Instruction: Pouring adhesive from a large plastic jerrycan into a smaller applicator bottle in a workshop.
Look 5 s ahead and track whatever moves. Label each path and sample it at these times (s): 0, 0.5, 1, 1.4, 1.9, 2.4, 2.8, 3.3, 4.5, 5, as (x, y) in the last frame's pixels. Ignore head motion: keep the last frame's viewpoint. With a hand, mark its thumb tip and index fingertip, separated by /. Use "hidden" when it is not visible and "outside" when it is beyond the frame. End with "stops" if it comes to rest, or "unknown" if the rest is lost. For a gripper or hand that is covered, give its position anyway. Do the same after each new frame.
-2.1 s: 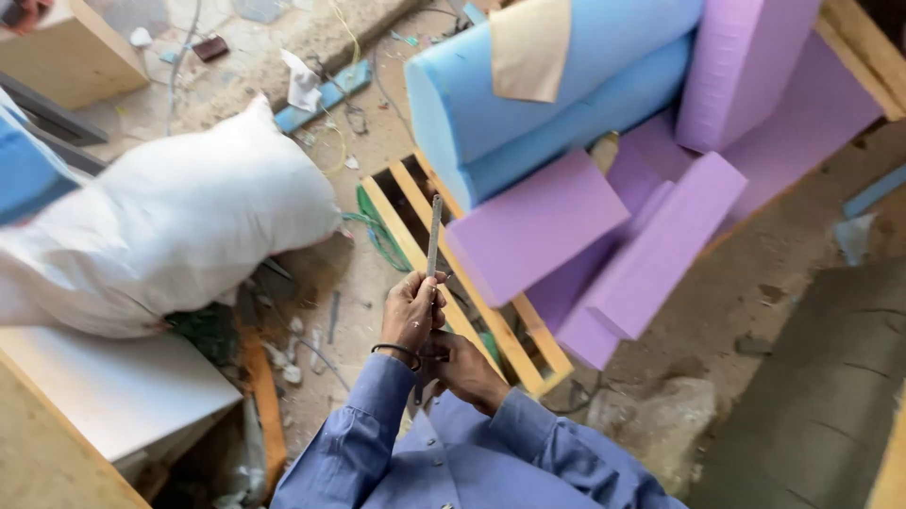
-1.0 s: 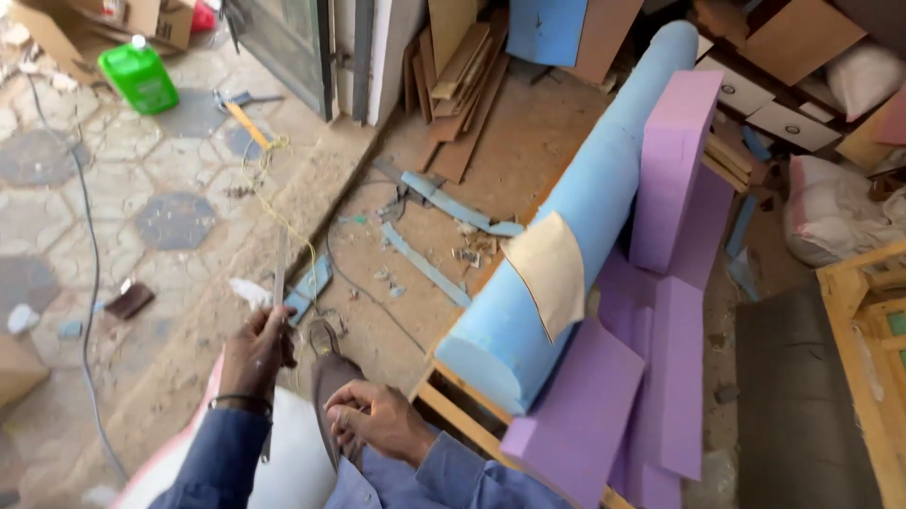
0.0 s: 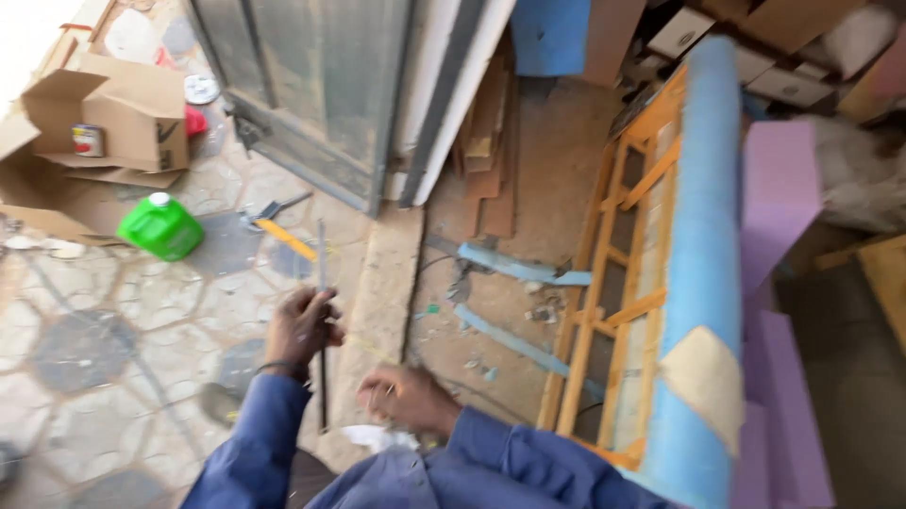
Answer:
thin metal hacksaw blade: (323, 322) (47, 203) outside outside outside outside hidden hidden outside outside
left hand: (331, 292)/(334, 303) (65, 180)/(77, 191) outside outside outside unknown
right hand: (362, 396)/(359, 394) (19, 246)/(48, 242) outside outside outside outside unknown

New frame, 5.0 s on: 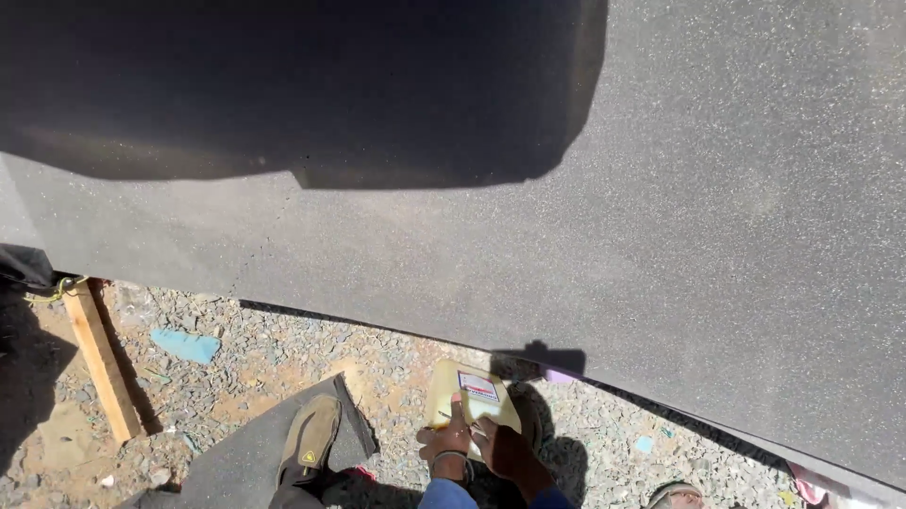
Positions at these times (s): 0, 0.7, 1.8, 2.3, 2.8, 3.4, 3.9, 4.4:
thin metal hacksaw blade: (485, 364) (477, 425) hidden hidden hidden hidden hidden hidden
large plastic jerrycan: (470, 402) (450, 471) hidden hidden hidden hidden hidden hidden
left hand: (456, 394)/(428, 436) (436, 456)/(414, 450) unknown
right hand: (470, 432)/(476, 417) (472, 463)/(483, 446) unknown

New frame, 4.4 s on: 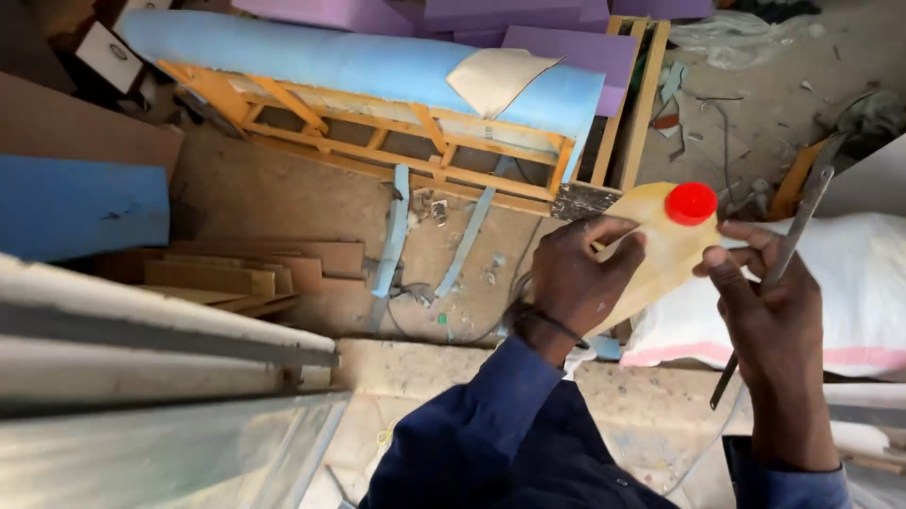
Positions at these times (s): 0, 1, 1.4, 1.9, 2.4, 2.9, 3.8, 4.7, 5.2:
thin metal hacksaw blade: (776, 274) outside outside outside outside outside outside outside outside
large plastic jerrycan: (644, 252) (720, 47) outside outside outside outside outside outside outside
red screw cap: (691, 204) outside outside outside outside outside outside outside outside
left hand: (639, 235)/(638, 231) outside outside outside outside outside outside outside outside
right hand: (708, 247)/(719, 232) outside outside outside outside outside outside outside outside

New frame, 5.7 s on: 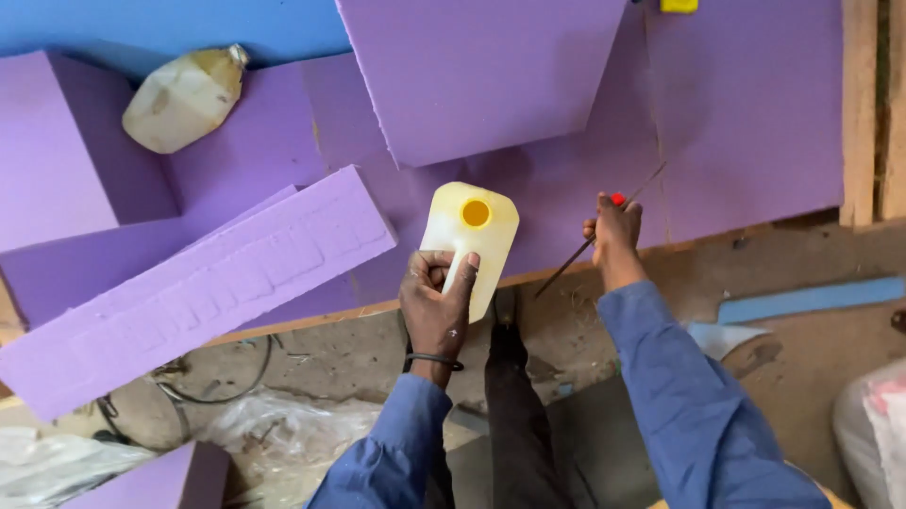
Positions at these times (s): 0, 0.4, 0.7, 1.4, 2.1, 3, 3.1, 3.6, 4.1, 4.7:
thin metal hacksaw blade: (600, 232) (564, 181) (564, 181) (564, 181) hidden hidden hidden hidden hidden hidden
large plastic jerrycan: (467, 247) (480, 224) (476, 222) (464, 245) stops
glue-stained applicator bottle: (181, 100) (181, 100) (181, 100) (208, 86) (179, 125) (330, 194) (326, 214) (286, 231) (336, 285) (333, 362)
small glue-crusted bottle cap: (236, 55) (236, 55) (243, 54) (256, 52) (166, 18) (385, 60) (379, 78) (343, 105) (382, 218) (374, 271)
long purple foam slab: (198, 290) (198, 290) (198, 290) (198, 290) (198, 290) (267, 317) (273, 318) (171, 303) stops
left hand: (474, 255)/(456, 264) (511, 238)/(485, 237) (448, 215)/(446, 220) (230, 150)/(151, 72) (282, 211)/(241, 142) (306, 324)/(239, 277) (305, 322)/(273, 282) (319, 280)/(224, 192) (390, 295)/(337, 253) (364, 405)/(413, 342)
right hand: (605, 192)/(617, 200) (566, 210)/(601, 185) (510, 249)/(520, 230) (338, 233)/(341, 211) (266, 188)/(309, 122) (371, 225)/(384, 149) (367, 244)/(379, 166) (309, 260)/(337, 179) (346, 217)/(376, 205) (341, 298)/(360, 273)

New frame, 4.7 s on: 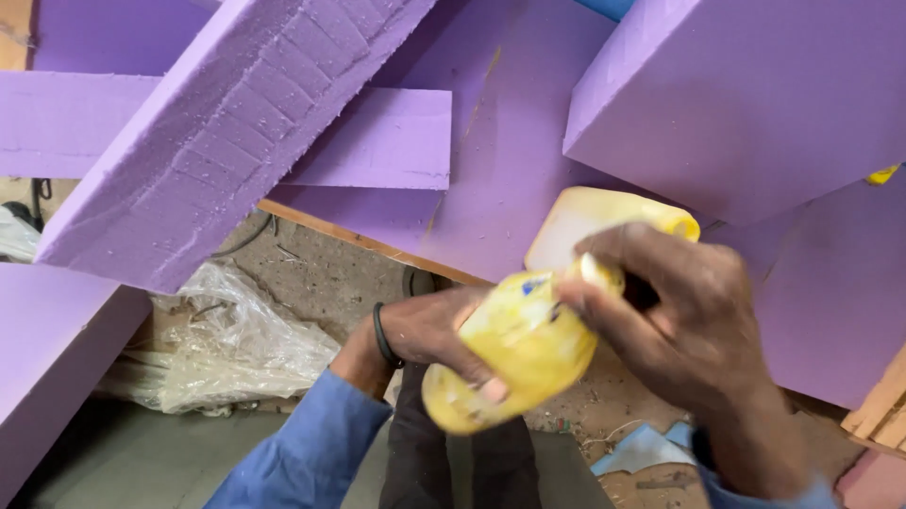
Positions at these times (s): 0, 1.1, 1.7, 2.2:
large plastic jerrycan: (602, 229) (602, 229) (602, 229) (657, 218)
glue-stained applicator bottle: (517, 346) (351, 234) (395, 223) (493, 209)
small glue-crusted bottle cap: (595, 271) (542, 124) (536, 129) (536, 129)
left hand: (487, 398)/(538, 351) (397, 269)/(361, 213) (442, 260)/(397, 207) (508, 234)/(468, 181)
right hand: (564, 284)/(588, 267) (535, 84)/(535, 104) (505, 295)/(538, 280) (587, 255)/(679, 288)

